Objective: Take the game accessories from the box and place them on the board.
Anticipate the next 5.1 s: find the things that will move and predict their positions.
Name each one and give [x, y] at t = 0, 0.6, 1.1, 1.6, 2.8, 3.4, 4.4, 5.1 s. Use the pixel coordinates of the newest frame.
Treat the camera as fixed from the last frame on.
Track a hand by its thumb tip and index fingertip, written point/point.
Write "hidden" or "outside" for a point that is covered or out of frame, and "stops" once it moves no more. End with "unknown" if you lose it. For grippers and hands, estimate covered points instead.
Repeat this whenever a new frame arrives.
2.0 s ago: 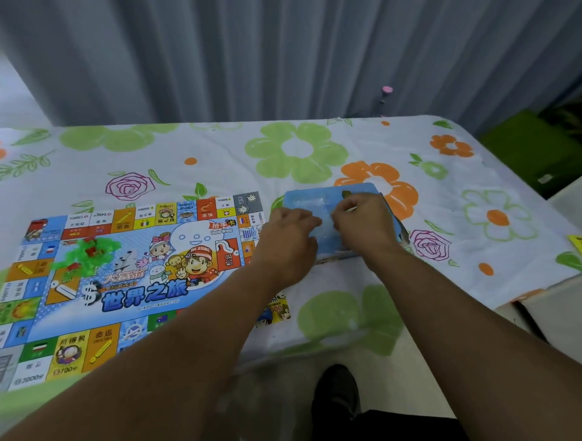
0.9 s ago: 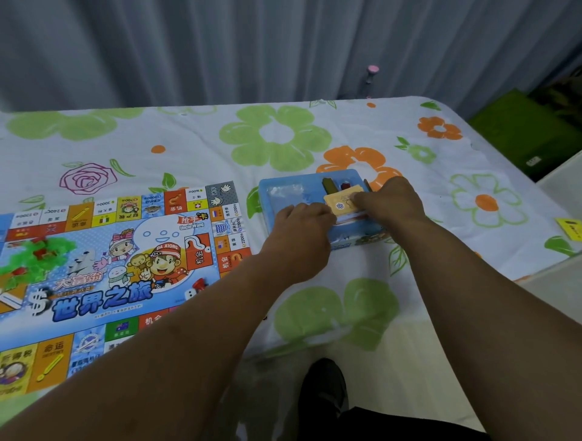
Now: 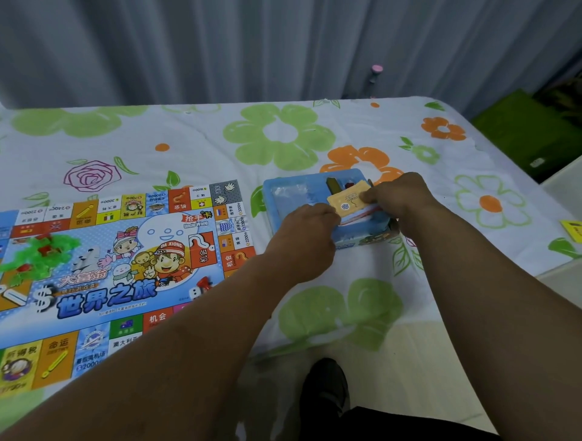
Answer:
tan card stack: [352, 201] [348, 179] [274, 192] [168, 240] [121, 299] stops
left hand: [328, 235]/[337, 217] [323, 212]/[316, 174] [283, 220]/[264, 199] [166, 264]/[161, 242] [119, 323]/[111, 295] [138, 286]/[122, 259] [328, 228]/[333, 210] [331, 240]/[335, 222]
right hand: [358, 195]/[374, 198] [358, 175]/[364, 180] [283, 194]/[293, 193] [183, 223]/[178, 216] [125, 270]/[129, 274] [161, 237]/[154, 243] [362, 204]/[377, 203] [358, 199]/[366, 204]

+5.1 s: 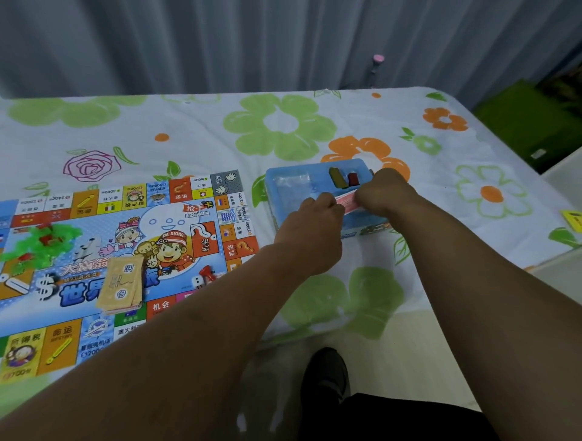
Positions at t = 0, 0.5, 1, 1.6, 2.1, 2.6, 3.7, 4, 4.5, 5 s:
red-backed card stack: [348, 201] [348, 199] [346, 200] [355, 181] [325, 189] [317, 194] [315, 196] [315, 195] [313, 192] [290, 194]
green card: hidden hidden hidden [353, 208] [353, 208] [353, 208] [340, 205] [343, 206] [342, 174] [300, 181]
left hand: [333, 229]/[337, 211] [333, 229]/[338, 209] [332, 230]/[338, 211] [334, 212]/[337, 186] [319, 194]/[321, 194] [310, 198]/[317, 196] [312, 201]/[314, 198] [315, 200]/[321, 198] [309, 196]/[315, 196] [286, 199]/[309, 190]
right hand: [360, 188]/[368, 193] [360, 183]/[365, 190] [351, 190]/[359, 195] [359, 181]/[364, 181] [325, 192]/[327, 187] [349, 197]/[364, 193] [345, 210]/[357, 188] [338, 212]/[357, 193] [333, 176]/[352, 177] [301, 196]/[300, 169]

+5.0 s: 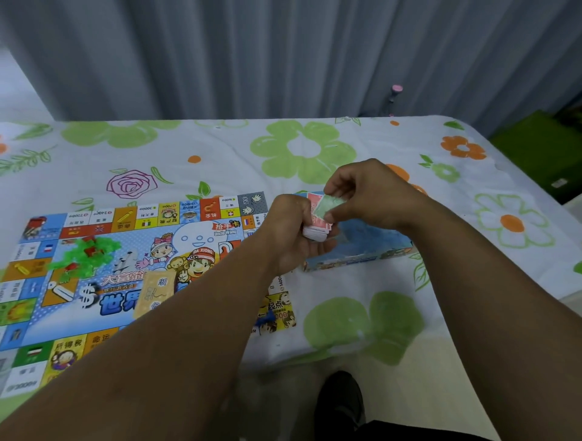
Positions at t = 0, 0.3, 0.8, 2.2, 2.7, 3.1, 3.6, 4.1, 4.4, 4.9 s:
red-backed card stack: [317, 219] [317, 229] [267, 227] [50, 325] [61, 325] [59, 326] [56, 321] stops
green card: [327, 207] [323, 208] [264, 225] [44, 325] [57, 324] [56, 325] [53, 318] stops
left hand: [313, 224]/[334, 216] [320, 212]/[333, 212] [261, 227]/[284, 218] [26, 315]/[40, 311] [40, 328]/[37, 325] [40, 320]/[35, 321] [45, 272]/[51, 273] [203, 215]/[200, 217] [291, 210]/[291, 206] [342, 230]/[327, 195]
right hand: [327, 221]/[326, 196] [323, 226]/[314, 194] [273, 210]/[269, 209] [53, 305]/[65, 295] [62, 306]/[77, 304] [56, 306]/[66, 298] [71, 274]/[95, 264] [227, 216]/[233, 220] [333, 200]/[325, 201] [373, 210]/[363, 209]

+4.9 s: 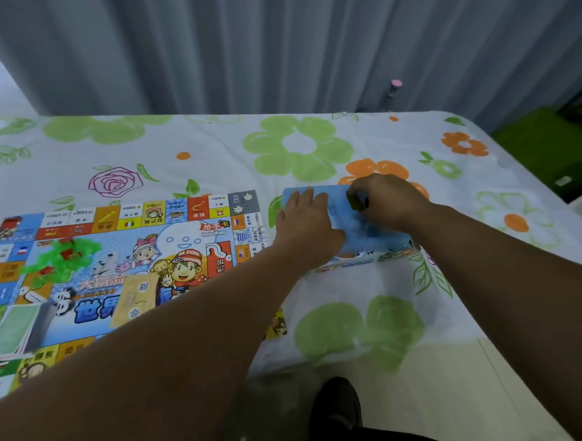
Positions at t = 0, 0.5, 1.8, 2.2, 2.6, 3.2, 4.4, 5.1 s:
olive-yellow plastic piece stack: [354, 200] [354, 203] [339, 187] [336, 212] [337, 218] [336, 218] hidden [202, 255]
dark red plastic piece stack: [371, 205] [371, 205] [371, 205] [371, 204] [366, 210] [375, 210] [213, 266] hidden
left hand: [337, 231]/[322, 193] [338, 231]/[318, 203] [340, 197]/[334, 187] [333, 214]/[331, 206] [332, 221]/[335, 210] [335, 224]/[336, 210] [197, 246]/[198, 239] [279, 223]/[280, 211]
right hand: [370, 210]/[360, 209] [364, 215]/[356, 206] [352, 182]/[339, 180] [375, 201]/[373, 194] [360, 209]/[380, 192] [368, 208]/[381, 210] [212, 258]/[221, 262] [323, 204]/[325, 209]

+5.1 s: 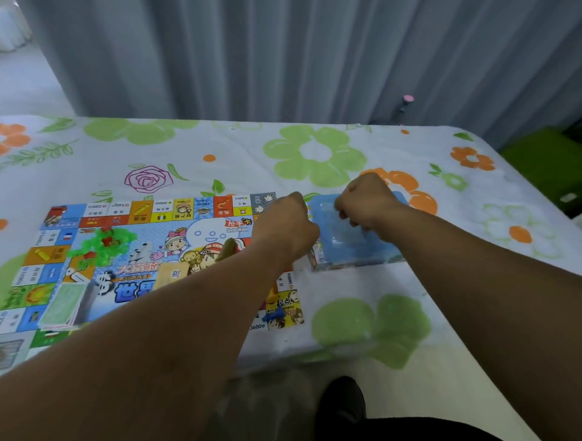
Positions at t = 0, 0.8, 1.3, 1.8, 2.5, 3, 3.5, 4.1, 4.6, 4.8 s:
blue plastic tray: [358, 229] [407, 217] [453, 212] [457, 218] [464, 224] [455, 224] [442, 219] [435, 223] [427, 224] [426, 222]
illustrated cardboard game box: [355, 264] [356, 243] [363, 233] [360, 238] [371, 240] [362, 240] [363, 237] [363, 236] [368, 236] [369, 236]
left hand: [301, 222]/[302, 211] [342, 217]/[339, 198] [391, 201]/[384, 194] [400, 205]/[380, 198] [400, 184]/[396, 195] [397, 186]/[389, 196] [402, 182]/[399, 196] [400, 181]/[397, 193] [402, 182]/[402, 195] [404, 178]/[403, 192]
right hand: [341, 207]/[343, 211] [408, 212]/[426, 199] [451, 210]/[470, 203] [451, 216]/[472, 205] [457, 228]/[479, 218] [447, 230]/[470, 216] [440, 219]/[462, 206] [452, 204]/[466, 200] [445, 210]/[444, 212] [443, 210]/[430, 209]

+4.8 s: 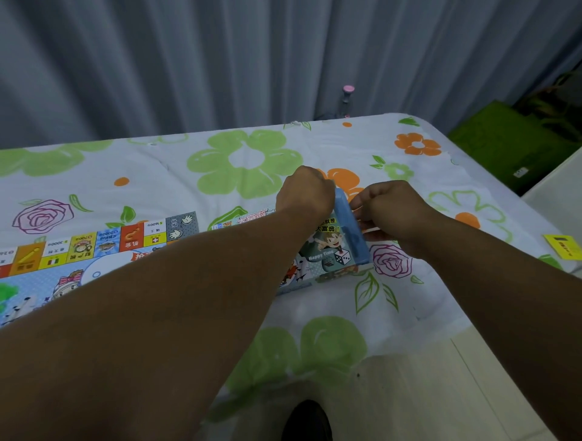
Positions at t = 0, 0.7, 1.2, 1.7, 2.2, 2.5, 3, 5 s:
blue plastic tray: [351, 227] [347, 232] [326, 155] hidden hidden hidden hidden hidden
illustrated cardboard game box: [294, 250] [296, 252] [317, 227] [280, 227] [276, 236] [279, 239] [277, 238] [313, 217]
left hand: [324, 181]/[322, 197] [325, 181]/[323, 195] [289, 129]/[299, 143] [228, 144]/[237, 151] [229, 160]/[245, 160] [234, 168]/[247, 166] [236, 154]/[242, 146] [261, 238]/[258, 224]
right hand: [367, 212]/[353, 212] [348, 219]/[339, 214] [344, 169]/[339, 164] [300, 160]/[283, 162] [352, 155]/[321, 139] [338, 182]/[335, 163] [336, 170]/[321, 163] [369, 183]/[365, 177]

